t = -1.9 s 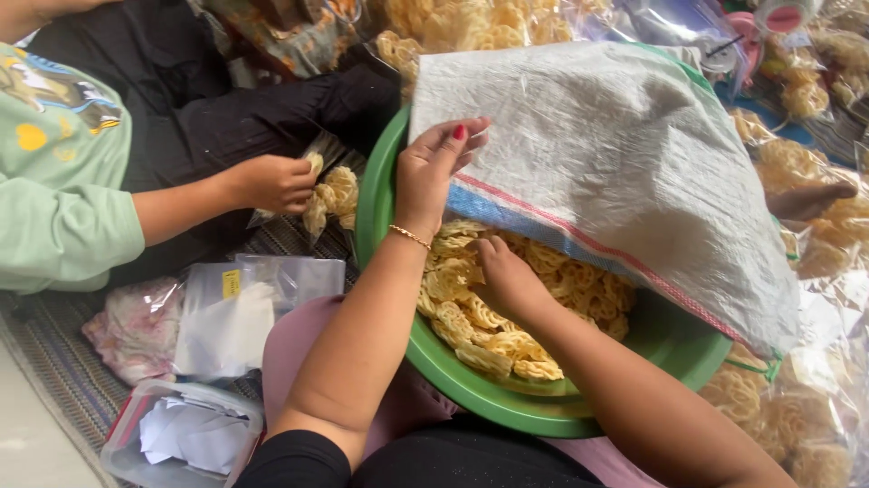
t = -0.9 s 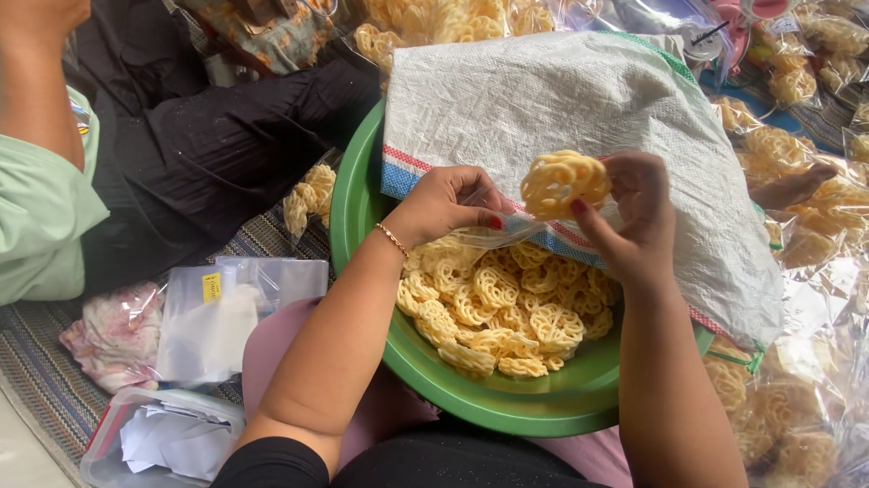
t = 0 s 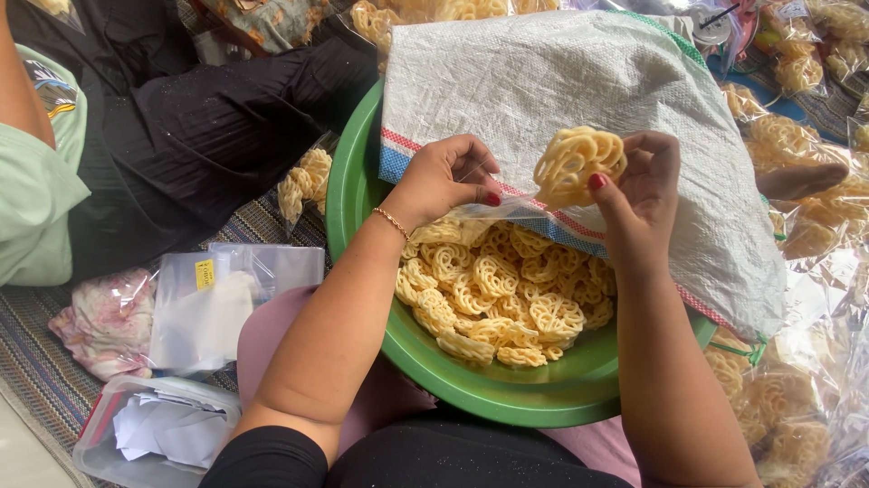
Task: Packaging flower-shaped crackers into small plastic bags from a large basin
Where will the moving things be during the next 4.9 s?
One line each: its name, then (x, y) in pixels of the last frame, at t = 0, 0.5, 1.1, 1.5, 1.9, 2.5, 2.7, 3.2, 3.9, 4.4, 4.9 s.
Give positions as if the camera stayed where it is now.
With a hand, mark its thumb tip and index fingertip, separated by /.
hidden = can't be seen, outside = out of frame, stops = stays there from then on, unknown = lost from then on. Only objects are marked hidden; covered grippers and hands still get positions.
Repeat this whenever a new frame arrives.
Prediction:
small clear plastic bag: (486, 222) (487, 220) (489, 218) (492, 218) (492, 238) (492, 227) (473, 176) (478, 156) (489, 240) (497, 245) (477, 234)
flower-shaped cracker: (580, 165) (554, 163) (579, 148) (571, 161) (525, 184) (513, 199) (487, 155) (477, 161) (496, 223) (489, 252) (469, 250)
flower-shaped cracker: hidden hidden hidden hidden hidden hidden hidden (485, 263) (561, 192) (528, 221) (496, 203)
left hand: (504, 203)/(497, 167) (504, 194)/(499, 172) (500, 187)/(493, 164) (502, 191)/(494, 162) (509, 206)/(507, 179) (509, 231)/(517, 203) (492, 187)/(494, 156) (479, 158)/(483, 129) (500, 231)/(520, 190) (510, 231)/(520, 203) (501, 228)/(507, 182)
right hand: (594, 172)/(626, 143) (567, 179)/(601, 158) (590, 164)/(627, 149) (581, 173)/(623, 156) (536, 198)/(567, 170) (549, 189)/(554, 180) (595, 156)/(586, 150) (490, 285)/(500, 258) (592, 184)/(602, 161) (571, 188)/(552, 185) (586, 171)/(590, 166)

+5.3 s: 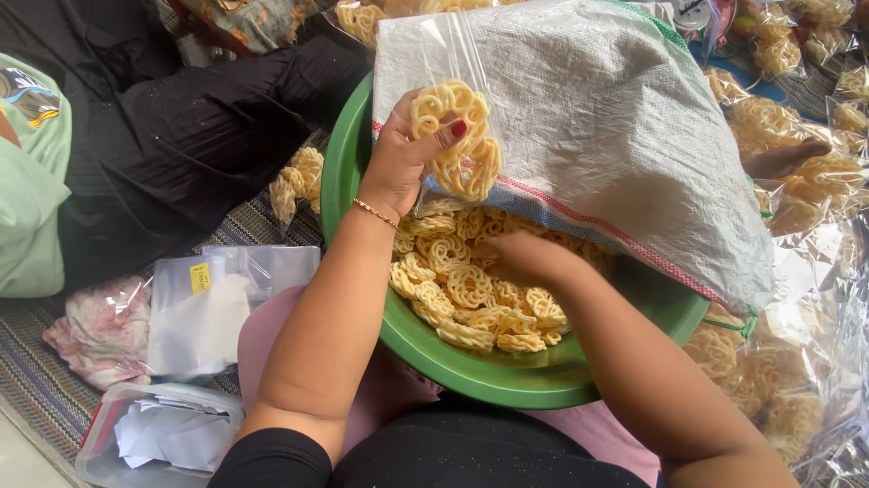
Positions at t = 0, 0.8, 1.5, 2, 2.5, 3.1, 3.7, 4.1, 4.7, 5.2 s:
small clear plastic bag: (455, 122) (485, 187) (497, 220) (486, 225) (486, 225) (450, 128) (206, 193) (290, 176) (273, 182) (273, 182)
small clear plastic bag: hidden hidden hidden hidden hidden hidden hidden hidden (208, 315) (182, 280)
flower-shaped cracker: (467, 167) (478, 209) (474, 239) (466, 244) (466, 245) hidden hidden hidden hidden hidden
flower-shaped cracker: (448, 115) (487, 161) hidden hidden hidden hidden hidden hidden hidden hidden
flower-shaped cracker: hidden (598, 137) (527, 188) (505, 206) (496, 210) (453, 132) hidden hidden hidden hidden
left hand: (460, 129)/(447, 96) (495, 192)/(494, 140) (509, 229)/(520, 185) (503, 228)/(516, 188) (501, 226)/(519, 174) (431, 125)/(418, 95) (232, 200)/(199, 200) (306, 190)/(267, 170) (241, 337)/(240, 332) (179, 292)/(183, 283)
right hand: (488, 276)/(472, 256) (616, 144)/(624, 148) (586, 168)/(563, 169) (529, 188)/(546, 189) (545, 190)/(549, 180) (579, 162)/(619, 120) (555, 165)/(603, 119) (549, 170)/(595, 118) (544, 172)/(580, 119) (545, 168)/(578, 119)

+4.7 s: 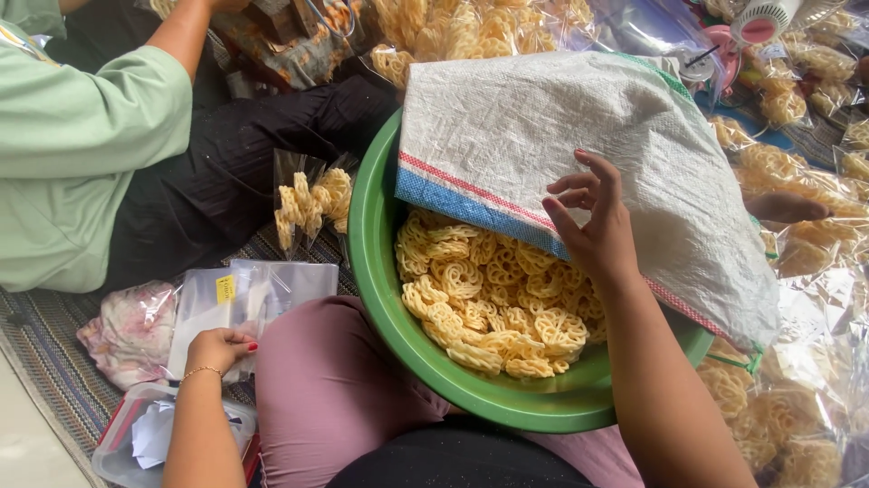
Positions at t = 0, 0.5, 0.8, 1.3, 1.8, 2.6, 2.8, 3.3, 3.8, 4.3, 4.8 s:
small clear plastic bag: (224, 325) (208, 286) (457, 172) (507, 209) (469, 175) (488, 201) (493, 214) (497, 226) (513, 239) (489, 148) (461, 131)
flower-shaped cracker: hidden hidden hidden hidden hidden (584, 185) (643, 164) (583, 186) (556, 199) (498, 139) (466, 128)
left hand: (253, 348)/(252, 344) (204, 298)/(209, 289) (421, 161)/(417, 171) (480, 134)/(524, 176) (494, 145)/(488, 151) (516, 184)/(498, 171) (522, 206)/(503, 184) (517, 209)/(505, 187) (528, 217)/(535, 199) (491, 143)/(485, 135) (457, 121)/(450, 128)
right hand: (549, 201)/(582, 154) (550, 197)/(581, 154) (568, 193)/(585, 151) (558, 192)/(565, 181) (538, 287)/(569, 285) (597, 190)/(613, 166) (668, 176)/(703, 160) (598, 197)/(633, 188) (574, 197)/(599, 182) (564, 204)/(555, 209) (451, 310)/(453, 276)

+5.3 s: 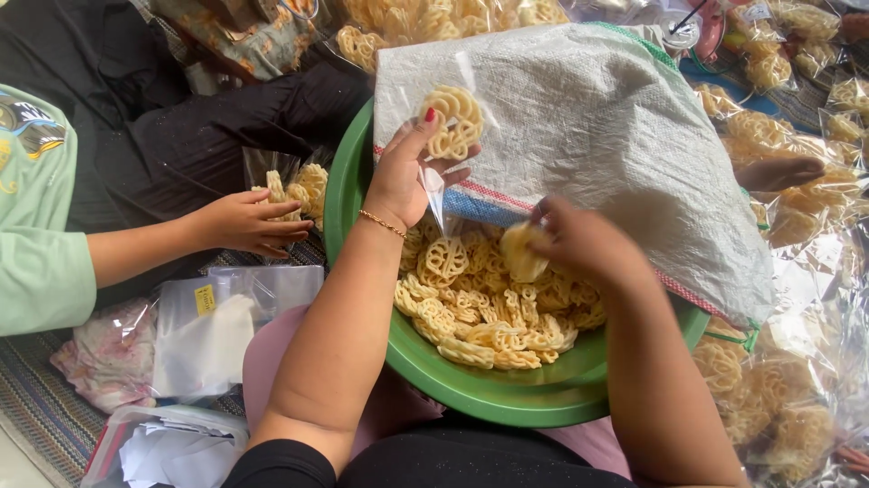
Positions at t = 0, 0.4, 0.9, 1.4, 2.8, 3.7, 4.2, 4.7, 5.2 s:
small clear plastic bag: (445, 129) (504, 213) (502, 223) (489, 242) (488, 218) (497, 227) (502, 218) (492, 204) (157, 160)
flower-shaped cracker: (449, 123) (512, 195) (507, 211) (468, 259) (475, 243) (471, 248) hidden hidden hidden
flower-shaped cracker: (524, 251) (613, 120) (563, 160) (497, 234) (499, 202) hidden hidden hidden hidden
flower-shaped cracker: hidden hidden hidden hidden (641, 123) (529, 191) (516, 202) (499, 184) (165, 148)
left hand: (435, 108)/(443, 118) (506, 224)/(509, 183) (498, 229)/(513, 194) (506, 203)/(515, 199) (499, 239)/(508, 145) (501, 232)/(516, 176) (520, 233)/(529, 175) (502, 178)/(510, 153) (133, 153)/(127, 154)
right hand: (528, 245)/(535, 223) (633, 138)/(657, 115) (590, 166)/(594, 141) (599, 167)/(537, 191) (637, 134)/(678, 117) (605, 153)/(551, 166) (534, 202)/(559, 197) (559, 183)/(593, 141) (582, 165)/(629, 124)

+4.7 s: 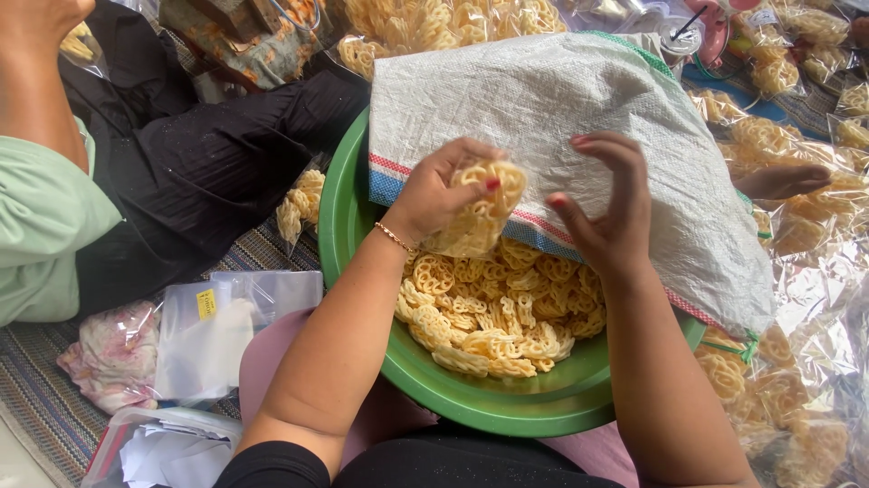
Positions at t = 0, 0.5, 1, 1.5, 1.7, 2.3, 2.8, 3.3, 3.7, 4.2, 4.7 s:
small clear plastic bag: (475, 210) (142, 165) (286, 196) (277, 209) stops
small clear plastic bag: hidden hidden hidden (224, 330) (226, 334) (242, 229) (492, 127) (423, 125) (449, 132) (464, 182) (463, 192)
flower-shaped cracker: (489, 190) (158, 153) hidden hidden hidden hidden hidden hidden hidden hidden hidden
flower-shaped cracker: hidden hidden hidden hidden hidden hidden hidden (462, 327) (537, 175) (564, 147) (596, 124)
left hand: (491, 184)/(499, 159) (127, 158)/(121, 159) (276, 193)/(267, 183) (254, 362)/(243, 359) (252, 361)/(248, 358) (235, 217)/(230, 228) (448, 104)/(450, 105) (400, 91)/(428, 67) (457, 113)/(437, 84) (487, 170)/(464, 135) (482, 150)/(482, 148)
right hand: (545, 189)/(579, 148) (569, 171)/(614, 131) (561, 171)/(608, 129) (559, 170)/(597, 130) (559, 173)/(591, 134) (552, 169)/(575, 134) (473, 368)/(461, 329) (476, 342)/(468, 323) (531, 192)/(543, 174) (570, 164)/(583, 128) (605, 132)/(612, 121)

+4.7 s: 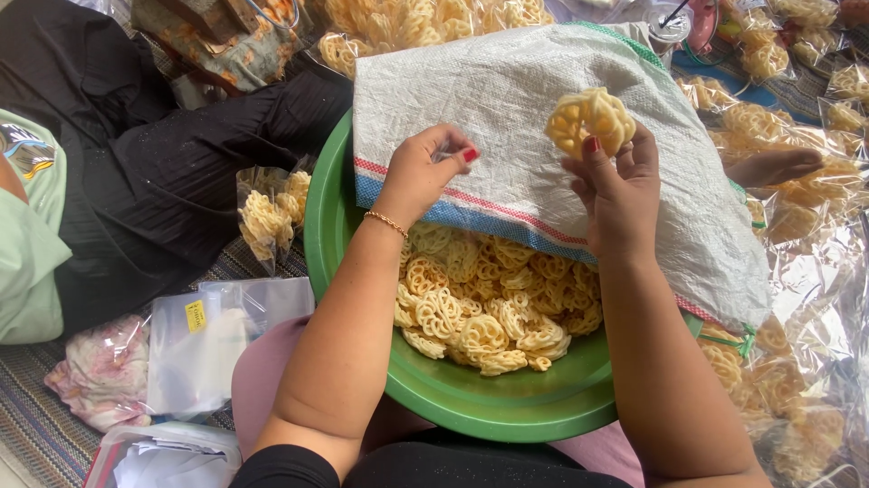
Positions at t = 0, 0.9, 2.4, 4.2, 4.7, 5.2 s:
small clear plastic bag: (455, 197) (479, 227) (483, 223) (482, 237) (476, 236) (492, 227)
flower-shaped cracker: (589, 123) (548, 177) (500, 195) (495, 211) (493, 211) (513, 198)
left hand: (473, 153)/(472, 151) (491, 203)/(465, 179) (147, 27)/(196, 30) unknown
right hand: (599, 132)/(606, 120) (541, 183)/(578, 157) (495, 203)/(500, 160) (491, 220)/(492, 175) (490, 220)/(489, 176) (504, 207)/(507, 164)

